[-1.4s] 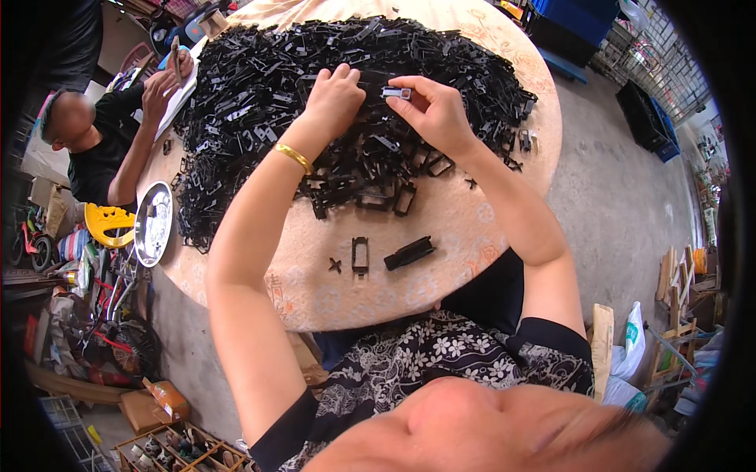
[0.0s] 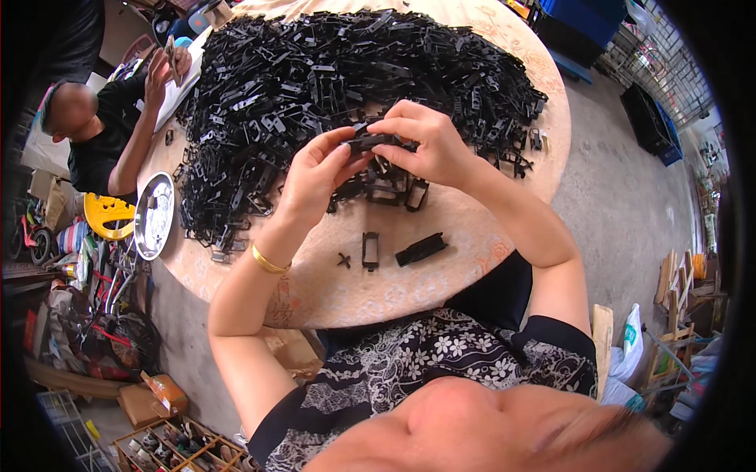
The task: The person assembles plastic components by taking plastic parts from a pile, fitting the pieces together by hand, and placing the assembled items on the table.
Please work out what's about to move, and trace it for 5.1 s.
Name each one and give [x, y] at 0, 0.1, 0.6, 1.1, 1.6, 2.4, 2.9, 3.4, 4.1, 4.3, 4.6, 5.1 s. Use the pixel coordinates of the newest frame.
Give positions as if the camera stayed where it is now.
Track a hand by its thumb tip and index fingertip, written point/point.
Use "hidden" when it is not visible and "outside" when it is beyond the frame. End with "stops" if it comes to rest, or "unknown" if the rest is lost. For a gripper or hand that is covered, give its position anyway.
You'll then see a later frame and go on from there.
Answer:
black plastic housing: [364, 143] [361, 143] [355, 148] [340, 137] [358, 165] [358, 164] [366, 154] [331, 134] [391, 247] stops
black rectangular plastic frame: [386, 194] [386, 194] [386, 194] [382, 196] [372, 168] [372, 164] [378, 153] hidden hidden hidden hidden hidden
black rectangular plastic frame: [370, 250] [370, 250] [370, 250] [370, 250] [370, 250] [370, 250] [370, 250] [370, 249] [391, 167] hidden hidden hidden
left hand: [347, 143]/[359, 132] [342, 142]/[352, 129] [356, 152]/[364, 131] [316, 133]/[327, 123] [352, 160]/[366, 150] [350, 157]/[360, 146] [361, 162]/[357, 130] [309, 133]/[318, 119] [394, 221]/[394, 217] [361, 112]/[361, 107] [398, 86]/[396, 72] [359, 54]/[373, 58]
right hand: [382, 151]/[373, 131] [383, 152]/[376, 132] [375, 168]/[366, 146] [382, 198]/[395, 184] [377, 175]/[377, 167] [386, 170]/[372, 157] [377, 170]/[364, 144] [378, 240]/[365, 222] [407, 154]/[399, 145] [402, 160]/[394, 152] [394, 128]/[389, 110] [408, 89]/[401, 70]

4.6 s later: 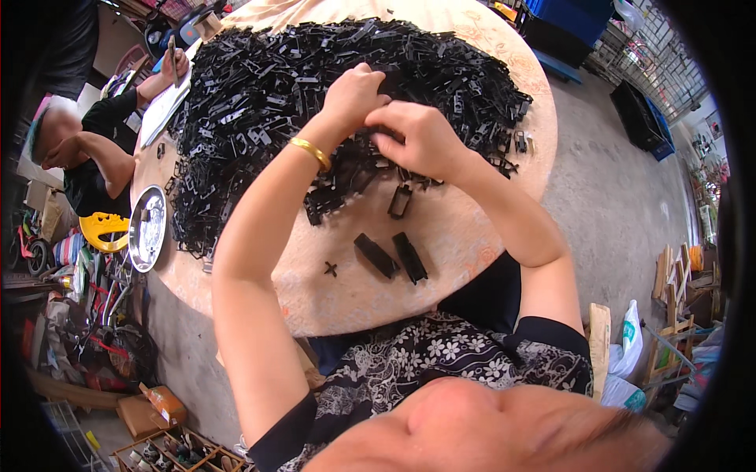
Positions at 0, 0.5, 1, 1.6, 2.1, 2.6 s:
black plastic housing: hidden [346, 86] [343, 148] [352, 156] [348, 155] [325, 150]
small black plastic lever: hidden [382, 90] [368, 140] [372, 152] hidden hidden
left hand: [382, 95]/[380, 80] [341, 64]/[355, 68] [331, 143]/[348, 135] [333, 152]/[347, 138] [336, 152]/[345, 133] [297, 147]/[316, 139]
right hand: [377, 138]/[371, 120] [389, 97]/[382, 79] [365, 153]/[359, 131] [364, 162]/[357, 141] [360, 165]/[347, 140] [377, 183]/[355, 151]

